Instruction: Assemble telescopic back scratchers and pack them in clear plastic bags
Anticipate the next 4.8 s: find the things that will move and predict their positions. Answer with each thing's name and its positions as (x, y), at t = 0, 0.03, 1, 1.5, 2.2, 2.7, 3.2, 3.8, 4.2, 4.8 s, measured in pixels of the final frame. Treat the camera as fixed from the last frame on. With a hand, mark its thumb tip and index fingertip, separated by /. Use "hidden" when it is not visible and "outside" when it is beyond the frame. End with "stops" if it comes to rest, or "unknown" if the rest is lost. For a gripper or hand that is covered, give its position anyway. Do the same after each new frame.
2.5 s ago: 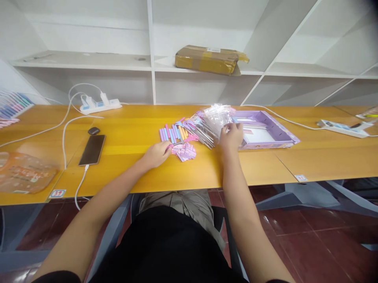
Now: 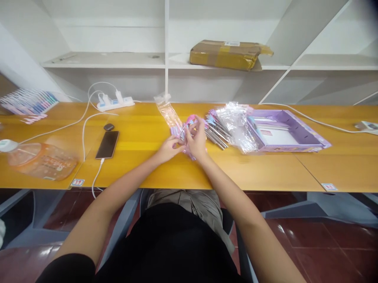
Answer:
pink telescopic back scratcher: (188, 132) (188, 132) (193, 132) (188, 141) (189, 141) (182, 136) (174, 130) (171, 134) (168, 133) (165, 130)
clear plastic bag: (170, 116) (169, 115) (157, 126) (156, 126) (163, 128) (160, 123) (154, 121) (158, 115) (156, 114) (147, 115)
left hand: (186, 147)/(183, 147) (185, 146)/(183, 146) (165, 122)/(163, 127) (165, 122)/(164, 125) (174, 128)/(171, 131) (168, 124)/(165, 127) (157, 118)/(157, 122) (177, 130)/(175, 134) (177, 130)/(177, 137) (173, 126)/(174, 134)
right hand: (185, 127)/(193, 114) (186, 126)/(193, 116) (195, 129)/(189, 133) (185, 138)/(187, 146) (184, 140)/(181, 137) (186, 138)/(184, 137) (190, 142)/(182, 133) (183, 161)/(175, 139) (179, 157)/(178, 141) (178, 147)/(180, 147)

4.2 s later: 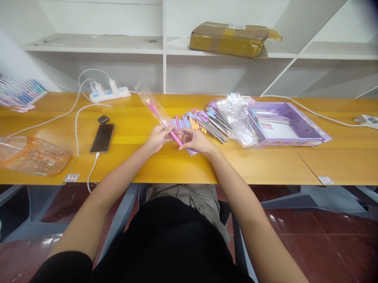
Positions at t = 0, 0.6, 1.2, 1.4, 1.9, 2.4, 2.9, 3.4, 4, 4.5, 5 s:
pink telescopic back scratcher: (166, 126) (163, 122) (163, 119) (163, 118) (158, 115) (157, 116) (164, 116) (163, 116) (165, 116) stops
clear plastic bag: (152, 105) (143, 106) (144, 102) (148, 103) (153, 111) (152, 113) (159, 110) (158, 110) (160, 110) (162, 112) (163, 113)
left hand: (176, 123)/(175, 131) (171, 118)/(172, 127) (172, 119)/(172, 126) (176, 123)/(176, 131) (177, 124)/(175, 132) (172, 119)/(171, 129) (182, 130)/(178, 137) (184, 138)/(179, 140) stops
right hand: (177, 151)/(176, 135) (176, 140)/(178, 141) (177, 139)/(180, 142) (176, 140)/(182, 140) (182, 127)/(183, 137) (181, 134)/(180, 129) (179, 134)/(181, 134) (181, 132)/(184, 128) (180, 131)/(186, 135) (181, 129)/(186, 135) (179, 133)/(185, 135)

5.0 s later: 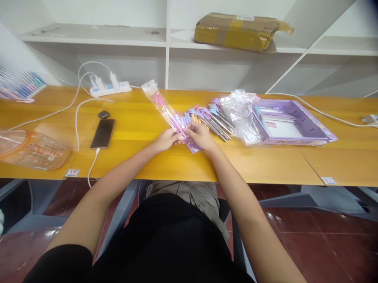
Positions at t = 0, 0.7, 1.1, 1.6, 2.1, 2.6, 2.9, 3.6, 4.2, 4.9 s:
pink telescopic back scratcher: (169, 114) (170, 115) (174, 136) (166, 149) (162, 157) (165, 167) stops
clear plastic bag: (165, 108) (167, 110) (173, 131) (166, 151) (162, 159) (165, 169) stops
small purple label card: hidden hidden hidden (198, 141) (198, 139) (194, 129) (192, 125) (185, 128) (183, 129) (181, 132)
left hand: (186, 134)/(181, 137) (181, 135)/(180, 137) (170, 116)/(169, 121) (167, 115)/(164, 123) (169, 115)/(167, 125) (182, 130)/(177, 133) (183, 134)/(181, 134) (182, 134)/(181, 132) (181, 127)/(178, 133) (183, 134)/(181, 132)
right hand: (181, 130)/(187, 132) (181, 129)/(185, 132) (179, 153)/(179, 154) (188, 131)/(194, 132) (193, 145)/(200, 140) (191, 122)/(194, 128) (186, 125)/(190, 125) (187, 123)/(184, 126) (185, 125)/(188, 124) (184, 129)/(182, 128)

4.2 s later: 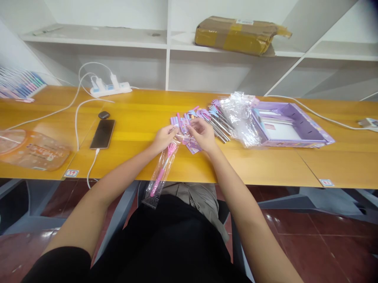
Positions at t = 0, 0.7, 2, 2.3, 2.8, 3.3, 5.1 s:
pink telescopic back scratcher: (163, 167) (166, 167) (169, 167) (171, 163) (172, 164) (173, 162) (264, 121)
clear plastic bag: (162, 169) (165, 169) (168, 168) (170, 165) (172, 165) (173, 163) (263, 122)
small purple label card: (183, 130) (182, 133) (180, 133) (181, 130) (182, 132) (181, 131) (256, 102)
left hand: (181, 128)/(178, 134) (183, 135)/(181, 133) (182, 134)/(185, 131) (181, 132)/(180, 119) (183, 136)/(182, 131) (179, 128)/(178, 131) (167, 123)/(170, 123)
right hand: (186, 126)/(188, 126) (184, 130)/(182, 129) (191, 124)/(181, 126) (193, 123)/(183, 125) (186, 125)/(185, 124) (181, 133)/(182, 128) (278, 111)/(270, 115)

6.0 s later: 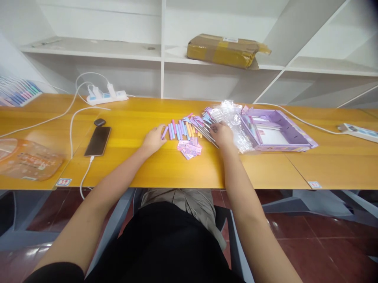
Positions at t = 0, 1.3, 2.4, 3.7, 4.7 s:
purple handle grip: (165, 133) (172, 138) (173, 136) (173, 139) (169, 141)
telescopic metal rod with purple claw: (207, 132) (196, 130) (196, 129) (194, 131) (192, 135)
left hand: (163, 139)/(165, 128) (174, 138)/(176, 138) (171, 136)/(175, 137) (172, 139)/(176, 139) (167, 139)/(171, 138)
right hand: (211, 129)/(210, 128) (214, 116)/(206, 125) (205, 121)/(201, 128) (203, 125)/(195, 129) (212, 118)/(198, 127)

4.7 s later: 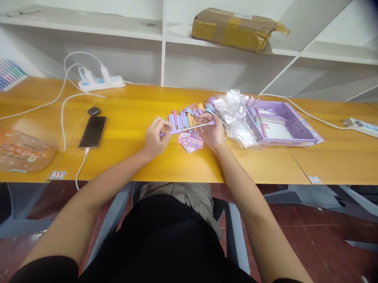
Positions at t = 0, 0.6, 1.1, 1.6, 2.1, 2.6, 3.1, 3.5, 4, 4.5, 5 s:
purple handle grip: (169, 133) (171, 135) (171, 136) (175, 134) (182, 135) (164, 150) (120, 152) (132, 154) (172, 157) (170, 159) (111, 142)
telescopic metal rod with purple claw: (194, 127) (190, 130) (187, 132) (193, 128) (200, 133) (193, 153) (201, 161) (206, 160) (188, 159) (185, 161) (190, 156)
left hand: (167, 131)/(171, 130) (167, 135)/(171, 135) (168, 136)/(171, 136) (173, 132)/(175, 126) (181, 138)/(179, 141) (162, 150)/(157, 152) (121, 152)/(117, 156) (131, 153)/(128, 156) (172, 157)/(168, 160) (170, 159)/(166, 162) (110, 136)/(106, 144)
right hand: (216, 109)/(200, 119) (209, 113)/(189, 123) (204, 116)/(183, 121) (208, 111)/(186, 118) (208, 137)/(210, 123) (224, 156)/(216, 153) (283, 170)/(274, 165) (287, 173)/(274, 167) (201, 161)/(199, 164) (194, 163)/(191, 163) (277, 168)/(261, 162)

